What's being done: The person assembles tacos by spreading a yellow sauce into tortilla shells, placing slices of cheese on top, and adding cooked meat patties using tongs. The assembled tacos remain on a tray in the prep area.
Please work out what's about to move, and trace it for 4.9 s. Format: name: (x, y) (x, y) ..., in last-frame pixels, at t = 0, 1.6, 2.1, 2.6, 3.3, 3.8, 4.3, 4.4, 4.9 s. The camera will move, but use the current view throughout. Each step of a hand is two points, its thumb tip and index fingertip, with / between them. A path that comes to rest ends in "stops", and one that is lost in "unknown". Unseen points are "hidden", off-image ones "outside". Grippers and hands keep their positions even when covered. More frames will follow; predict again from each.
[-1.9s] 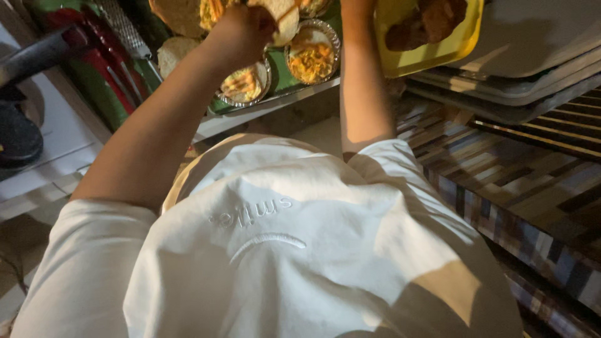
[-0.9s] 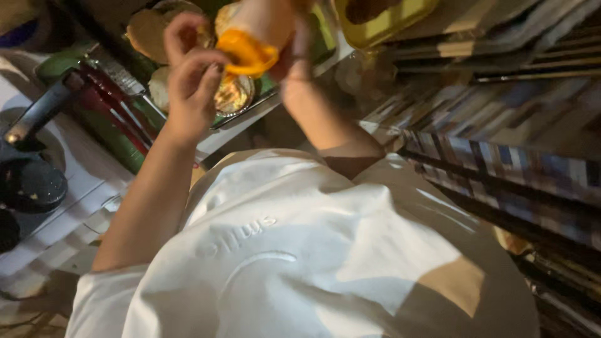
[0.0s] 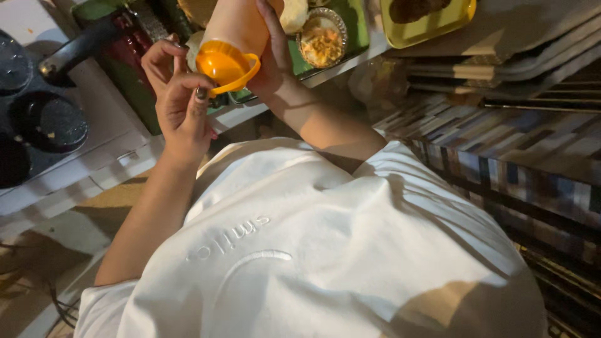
red and steel tongs: (137, 39) (137, 39) (164, 96) (188, 75) outside outside outside outside outside
yellow plastic tray: (427, 19) (427, 19) (427, 19) (427, 19) (427, 19) outside outside outside outside
left hand: (204, 96)/(211, 92) (194, 206)/(194, 203) (150, 195)/(148, 189) (142, 191)/(148, 170) (277, 51)/(285, 32) outside outside outside outside

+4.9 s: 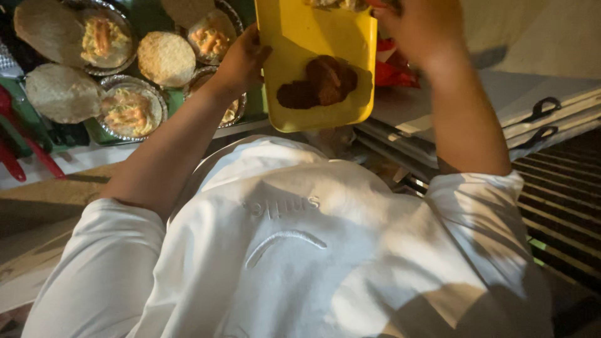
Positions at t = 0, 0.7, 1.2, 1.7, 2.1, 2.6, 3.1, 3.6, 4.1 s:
red and steel tongs: (380, 5) (279, 28) (219, 45) (210, 44) (216, 34) (297, 39) (375, 43) (385, 47) (395, 37)
fried egg with orange top: hidden hidden (131, 47) (121, 51) (110, 43) stops
left hand: (269, 50)/(272, 27) (117, 120)/(103, 97) (55, 139)/(42, 120) (37, 141)/(27, 120) (41, 142)/(24, 121) (76, 129)/(63, 106) (216, 71)/(210, 36) (268, 74)/(266, 41) (267, 74)/(267, 41)
right hand: (379, 12)/outside (281, 56)/(280, 56) (193, 58)/(213, 74) (192, 71)/(191, 34) (193, 63)/(191, 32) (330, 48)/(341, 27) (382, 62)/(407, 23) (388, 63)/(421, 23) (392, 51)/(412, 23)

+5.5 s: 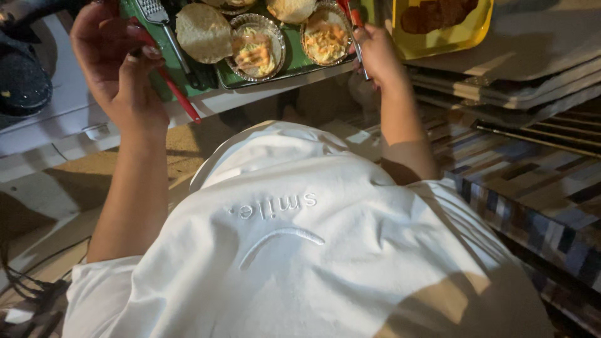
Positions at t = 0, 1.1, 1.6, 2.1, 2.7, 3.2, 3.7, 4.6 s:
red and steel tongs: (355, 28) (350, 10) (364, 0) outside outside outside (288, 52) (284, 58)
left hand: (137, 54)/(104, 19) (147, 46)/(116, 12) (157, 47)/(130, 12) (263, 6)/outside (278, 13)/outside unknown
right hand: (356, 29)/(349, 37) (347, 28)/outside (367, 37)/(379, 18) outside outside outside (324, 77)/(315, 52) (311, 82)/(308, 51)

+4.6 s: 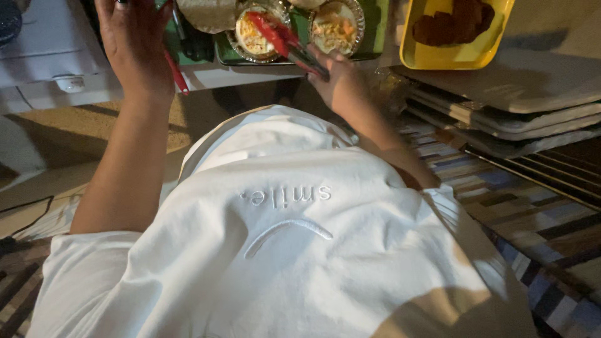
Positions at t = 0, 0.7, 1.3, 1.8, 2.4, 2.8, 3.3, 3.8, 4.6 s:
red and steel tongs: (286, 45) outside outside outside (353, 52) (347, 62) (355, 62) (353, 57) hidden
yellow plastic tray: (453, 28) (453, 28) (451, 1) (436, 62) stops
left hand: (119, 6)/outside outside (373, 23)/(371, 11) (350, 2)/outside outside outside outside outside (301, 56)/outside
right hand: (310, 75)/(312, 43) (501, 12)/outside outside outside (353, 92)/(358, 70) (350, 96)/(352, 79) (356, 91)/(371, 70) (349, 89)/(362, 67) outside

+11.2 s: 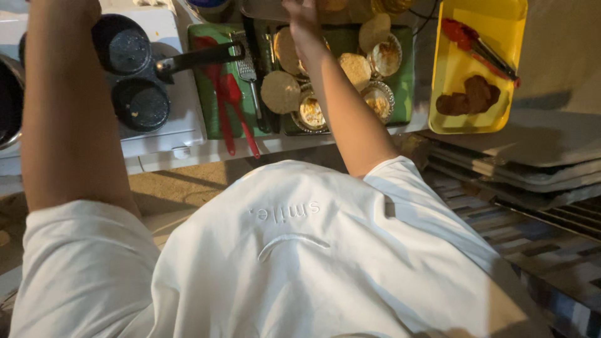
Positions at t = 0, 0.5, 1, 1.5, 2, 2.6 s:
clear plastic container: (277, 9) (222, 78) (285, 142) (284, 138) (260, 137) (258, 134)
stack of cheese slices on paper: hidden (259, 57) (317, 123) (301, 122) (273, 118) (276, 111)
left hand: outside (180, 99)/(131, 50) (278, 173)/(239, 118) (282, 172)/(231, 126) (262, 170)/(205, 126) (254, 161)/(201, 117)

